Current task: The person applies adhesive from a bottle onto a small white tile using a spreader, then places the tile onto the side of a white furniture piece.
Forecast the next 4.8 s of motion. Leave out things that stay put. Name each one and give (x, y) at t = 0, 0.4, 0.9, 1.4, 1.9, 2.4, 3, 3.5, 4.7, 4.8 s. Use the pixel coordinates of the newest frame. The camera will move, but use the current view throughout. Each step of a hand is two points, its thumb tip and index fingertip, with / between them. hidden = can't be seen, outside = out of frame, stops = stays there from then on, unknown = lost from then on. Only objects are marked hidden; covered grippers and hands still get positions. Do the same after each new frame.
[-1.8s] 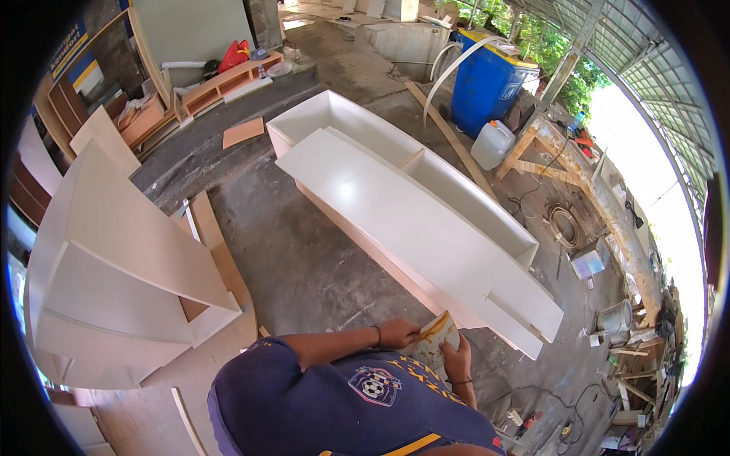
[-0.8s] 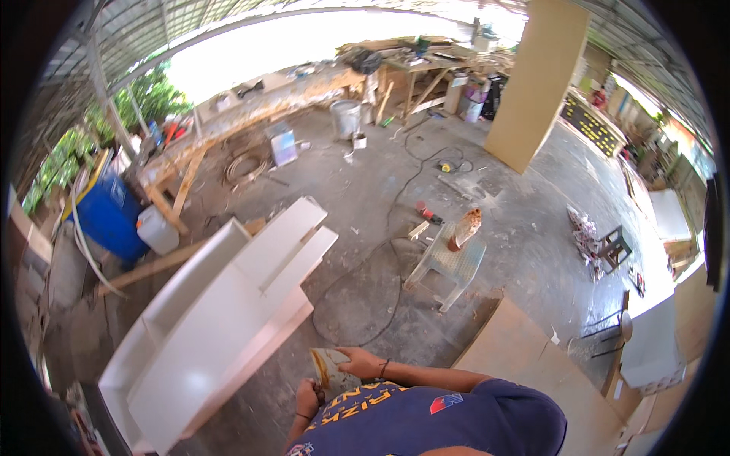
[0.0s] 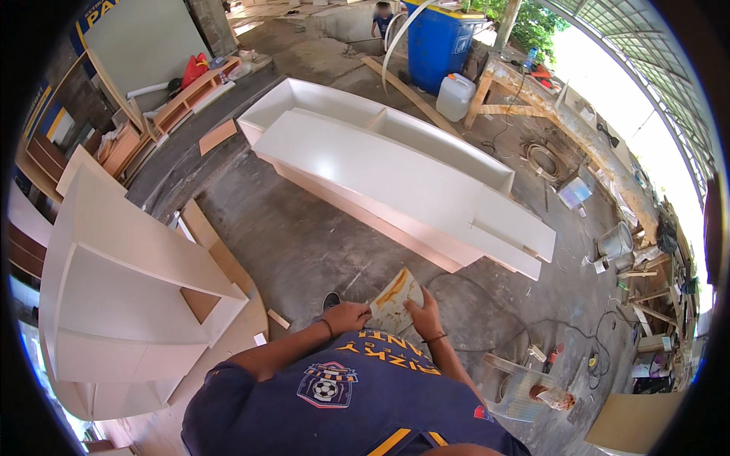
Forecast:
white glue-stained spreader: (395, 302) (356, 219) (299, 198) (284, 202) (285, 209) (292, 207) (298, 220) (294, 229) (314, 224) (312, 224)
left hand: (368, 313)/(366, 312) (303, 224)/(303, 222) (258, 199)/(258, 189) (269, 190)/(267, 186) (281, 191)/(276, 193) (285, 195)/(283, 195) (294, 215)/(299, 215) (290, 217)/(294, 217) (291, 222)/(290, 222) (291, 223)/(289, 222)
right hand: (405, 302)/(411, 287) (373, 228)/(376, 217) (308, 200)/(315, 190) (282, 216)/(283, 196) (282, 225)/(278, 205) (287, 217)/(286, 198) (295, 234)/(288, 211) (294, 247)/(286, 221) (316, 236)/(324, 221) (314, 236)/(323, 221)

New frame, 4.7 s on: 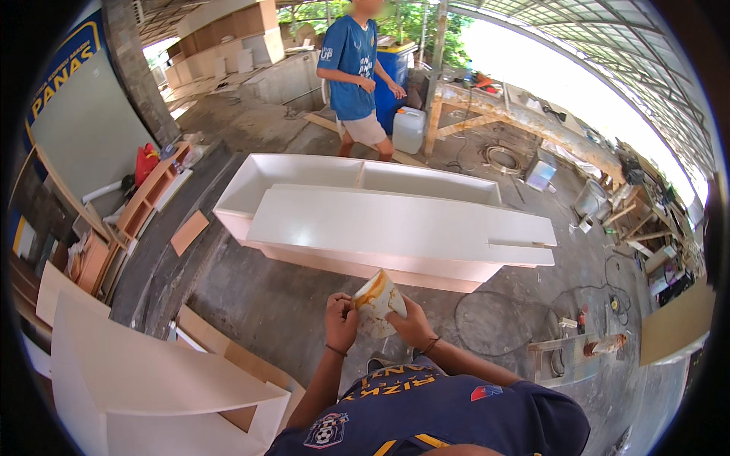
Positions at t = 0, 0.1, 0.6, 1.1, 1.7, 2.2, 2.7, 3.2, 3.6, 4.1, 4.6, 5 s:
white glue-stained spreader: (379, 302) (377, 303) (404, 293) (501, 323) (550, 353) (558, 328) (565, 328) (564, 330) (565, 340) (562, 342) (556, 337) (552, 335)
left hand: (351, 308)/(350, 309) (351, 309)/(349, 309) (382, 294)/(384, 292) (499, 301)/(498, 307) (551, 330)/(548, 334) (552, 310)/(551, 315) (561, 308)/(560, 306) (566, 313)/(565, 315) (567, 323)/(562, 330) (557, 324)/(554, 326) (551, 313)/(550, 318) (546, 321)/(543, 323)
right hand: (389, 313)/(388, 296) (388, 314)/(387, 296) (413, 309)/(415, 293) (504, 334)/(515, 318) (547, 360)/(558, 354) (553, 338)/(557, 334) (562, 334)/(566, 329) (562, 337)/(571, 330) (564, 347)/(572, 341) (555, 351)/(556, 349) (555, 347)/(558, 341) (553, 350)/(562, 341)

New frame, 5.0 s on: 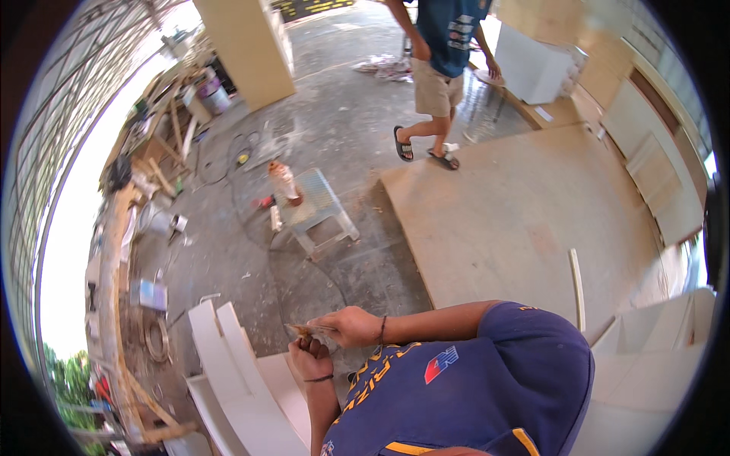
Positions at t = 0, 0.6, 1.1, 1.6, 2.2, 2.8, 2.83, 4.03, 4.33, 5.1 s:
white glue-stained spreader: (310, 331) (357, 254) (359, 249) (394, 261) (423, 276) (394, 291) (394, 291) (400, 300) (391, 295) (345, 292)
left hand: (297, 336)/(302, 342) (345, 306)/(345, 315) (328, 261)/(320, 251) (369, 250)/(370, 254) (408, 262)/(406, 251) (381, 269)/(386, 269) (382, 268)/(386, 268) (374, 283)/(375, 285) (356, 288)/(353, 277) (325, 291)/(313, 292)
right hand: (328, 333)/(312, 323) (361, 267)/(362, 256) (364, 271)/(362, 256) (393, 283)/(394, 268) (417, 296)/(420, 284) (394, 315)/(399, 289) (394, 315)/(399, 290) (394, 320)/(397, 307) (390, 310)/(391, 299) (354, 308)/(348, 294)

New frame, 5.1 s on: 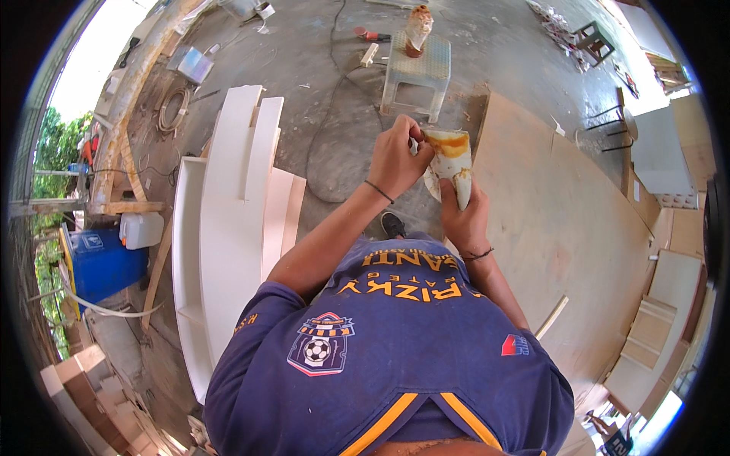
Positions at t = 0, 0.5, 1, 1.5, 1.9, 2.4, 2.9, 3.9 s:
white glue-stained spreader: (448, 162) (423, 157) (399, 161) (381, 152) (372, 153) (365, 158) (367, 164) (369, 144)
left hand: (427, 145)/(415, 137) (396, 150)/(395, 147) (361, 168)/(366, 169) (346, 173)/(350, 176) (342, 171)/(341, 172) (351, 180)/(347, 187) (360, 196)/(356, 202) (349, 146)/(348, 144)
right hand: (446, 183)/(448, 165) (432, 173)/(433, 158) (409, 170)/(408, 156) (392, 159)/(390, 145) (384, 166)/(380, 151) (383, 168)/(378, 156) (383, 165)/(380, 155) (375, 166)/(373, 152)

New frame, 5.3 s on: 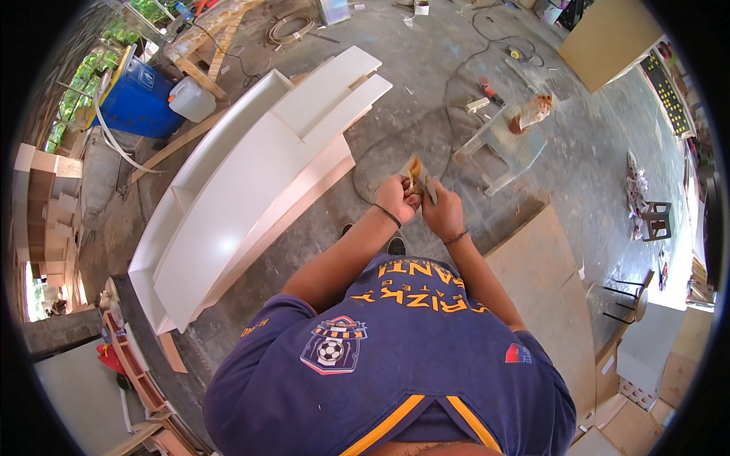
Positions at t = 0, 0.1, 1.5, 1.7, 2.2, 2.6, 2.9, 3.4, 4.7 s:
left hand: (404, 175)/(405, 178) (407, 176)/(409, 182) (403, 166)/(410, 169) (395, 163)/(402, 166) (378, 164)/(386, 167) (388, 173)/(391, 177) (398, 181)/(400, 186) (417, 193)/(417, 202) (401, 151)/(408, 154)
right hand: (425, 192)/(427, 185) (426, 194)/(429, 188) (410, 201)/(412, 175) (409, 198)/(411, 178) (410, 194)/(409, 184) (418, 195)/(415, 188) (418, 198)/(416, 191) (424, 194)/(421, 188) (412, 184)/(412, 179)

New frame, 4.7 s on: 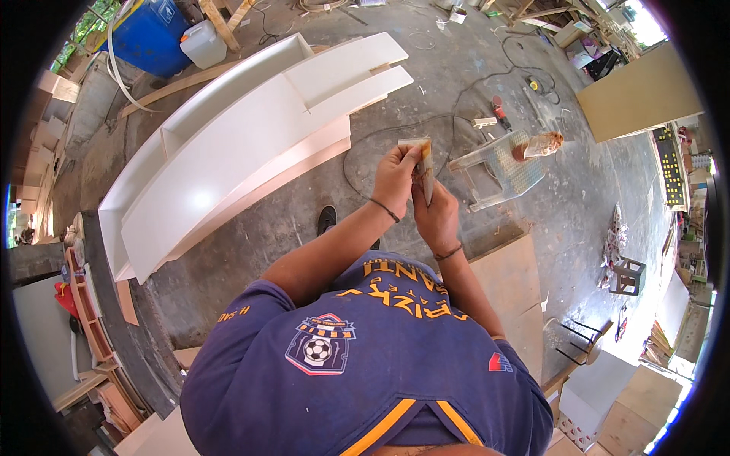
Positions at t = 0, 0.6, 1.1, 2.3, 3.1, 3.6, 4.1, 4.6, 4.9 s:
white glue-stained spreader: (422, 165) (419, 159) (425, 159) (410, 185) (415, 193) (404, 215) (407, 194) (392, 187) (390, 190)
left hand: (417, 148)/(422, 153) (411, 140)/(417, 142) (414, 144)/(412, 150) (462, 262)/(455, 258) (410, 164)/(408, 157) (399, 177)/(399, 173) (398, 168)/(395, 165) (375, 170)/(381, 172) (377, 183)/(380, 182)
right hand: (419, 184)/(419, 179) (410, 179)/(416, 159) (417, 177)/(420, 172) (425, 181)/(424, 174) (423, 195)/(423, 180) (418, 208)/(414, 194) (409, 195)/(412, 181) (395, 200)/(398, 188) (395, 203)/(398, 191)

